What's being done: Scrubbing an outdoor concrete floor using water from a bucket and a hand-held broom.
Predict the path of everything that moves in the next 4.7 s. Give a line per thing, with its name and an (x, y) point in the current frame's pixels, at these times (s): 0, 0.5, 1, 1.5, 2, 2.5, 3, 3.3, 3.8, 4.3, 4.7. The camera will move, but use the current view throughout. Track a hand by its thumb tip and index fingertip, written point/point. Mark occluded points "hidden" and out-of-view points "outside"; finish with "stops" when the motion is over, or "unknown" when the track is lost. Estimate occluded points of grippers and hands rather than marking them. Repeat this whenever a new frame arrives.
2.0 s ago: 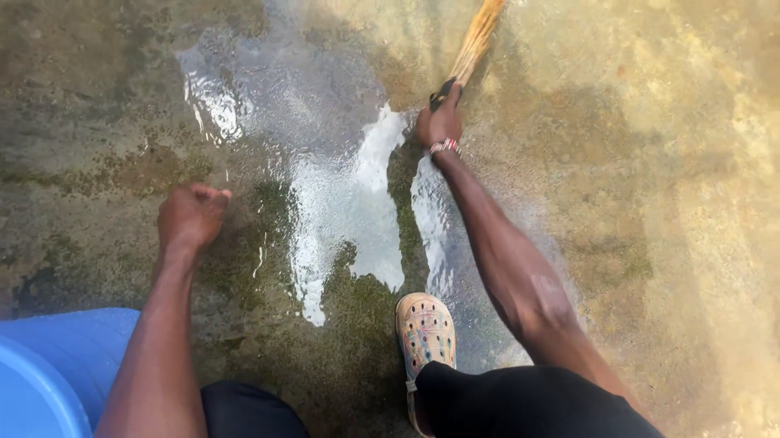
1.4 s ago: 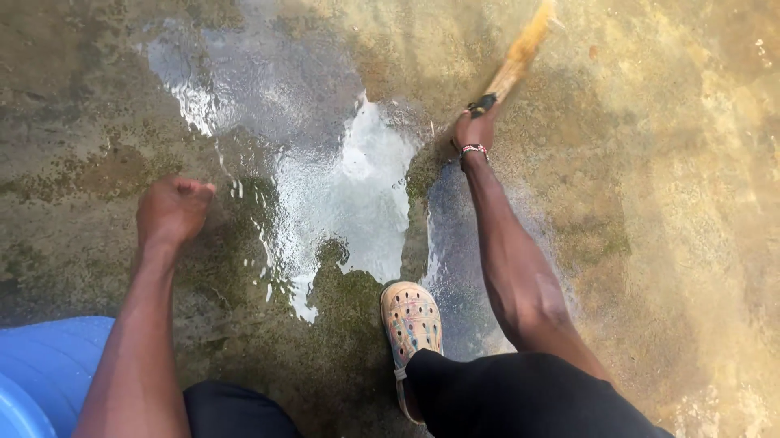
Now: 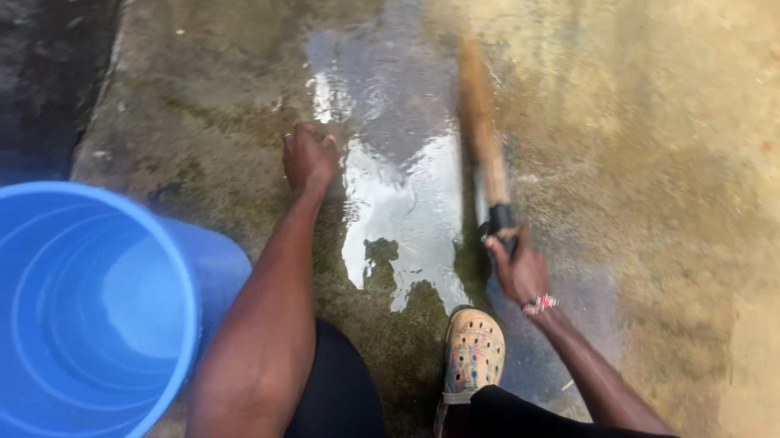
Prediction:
straw hand broom with black band: (485, 140) (420, 132) (380, 134) (377, 145) (447, 132) (390, 120) (380, 161) (213, 125) (170, 71) outside outside
blue plastic bucket: (104, 304) (104, 304) (104, 304) (104, 304) (104, 304) (104, 304) (104, 304) (104, 304) (112, 336) (83, 75) outside
left hand: (332, 138)/(306, 127) (329, 124)/(285, 104) (347, 137)/(307, 111) (348, 151)/(312, 124) (348, 156)/(315, 131) (375, 110)/(346, 88) (298, 192)/(274, 190) (6, 350)/outside outside outside outside
right hand: (491, 239)/(520, 218) (446, 224)/(463, 203) (433, 207)/(444, 193) (437, 229)/(450, 202) (464, 224)/(487, 204) (426, 223)/(438, 224) (437, 248)/(464, 246) (218, 284)/(264, 277) (122, 171)/(150, 183) outside outside

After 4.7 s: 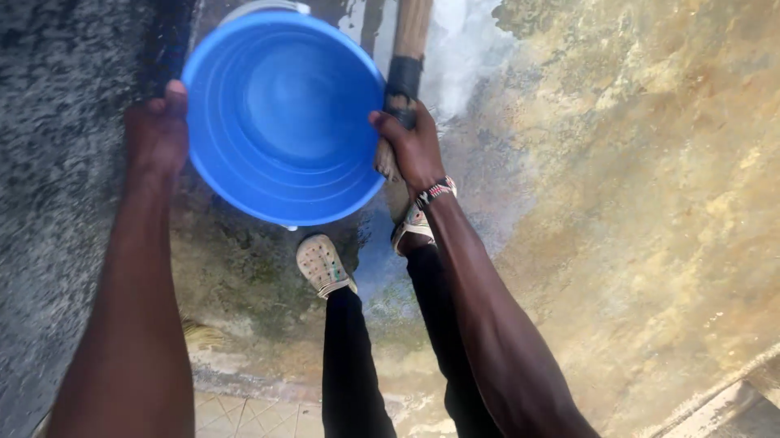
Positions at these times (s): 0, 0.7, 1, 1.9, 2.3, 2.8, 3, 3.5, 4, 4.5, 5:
straw hand broom with black band: (409, 43) (526, 69) (576, 122) (506, 161) (503, 103) outside outside outside (517, 68) (458, 86) (509, 146)
blue plastic bucket: (285, 119) (269, 100) stops
left hand: (184, 93)/(186, 121) (278, 155)/(301, 154) (270, 27)/(307, 31) (277, 13)/(289, 46) (432, 38)/(413, 13) (429, 33)/(400, 54) (433, 39)/(403, 55) (424, 51)/(401, 62) (417, 53)/(399, 62) (412, 52)/(394, 63) (404, 56)/(385, 65)
right hand: (374, 115)/(383, 109) (485, 174)/(483, 173) (524, 187)/(515, 195) (473, 220)/(462, 227) (461, 183)/(467, 194) (420, 77)/(438, 75) (434, 25)/(453, 39) (474, 51)/(488, 54) (490, 125)/(504, 137) (456, 181)/(472, 181) (464, 211)/(477, 220)

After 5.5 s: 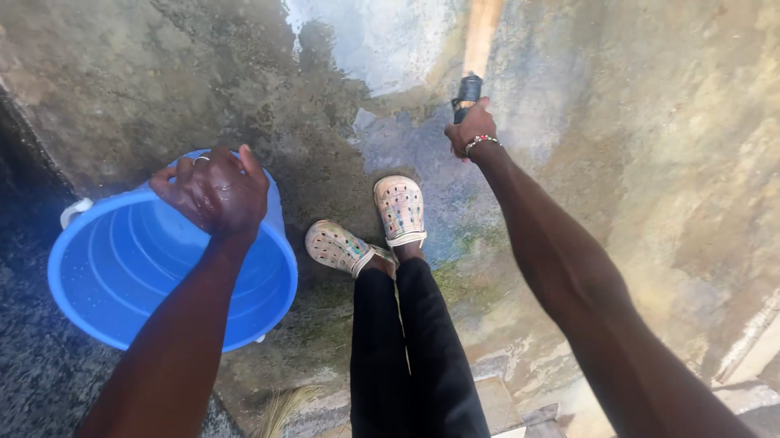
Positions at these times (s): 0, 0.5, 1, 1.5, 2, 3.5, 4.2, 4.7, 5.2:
straw hand broom with black band: (479, 46) (255, 94) (221, 17) (404, 5) (346, 58) (444, 180) (476, 185) (452, 169) (476, 146)
right hand: (453, 126)/(485, 109) (365, 131)/(367, 98) (293, 71)/(310, 43) (427, 54)/(455, 26) (406, 128)/(426, 111) (453, 276)/(472, 269) (484, 256)/(498, 248) (449, 227)/(468, 221) (467, 198)/(488, 194)

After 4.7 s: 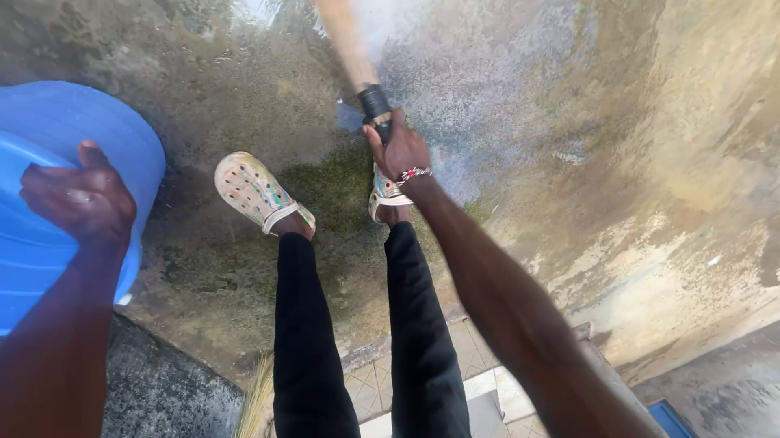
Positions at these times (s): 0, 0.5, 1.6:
straw hand broom with black band: (351, 49) (369, 4) (156, 30)
blue plastic bucket: (61, 201) outside outside
left hand: (95, 173)/(57, 175) (109, 150)/(80, 166) (126, 145)/(89, 159)
right hand: (368, 130)/(397, 119) (378, 84)/(409, 75) (281, 73)/(299, 42)

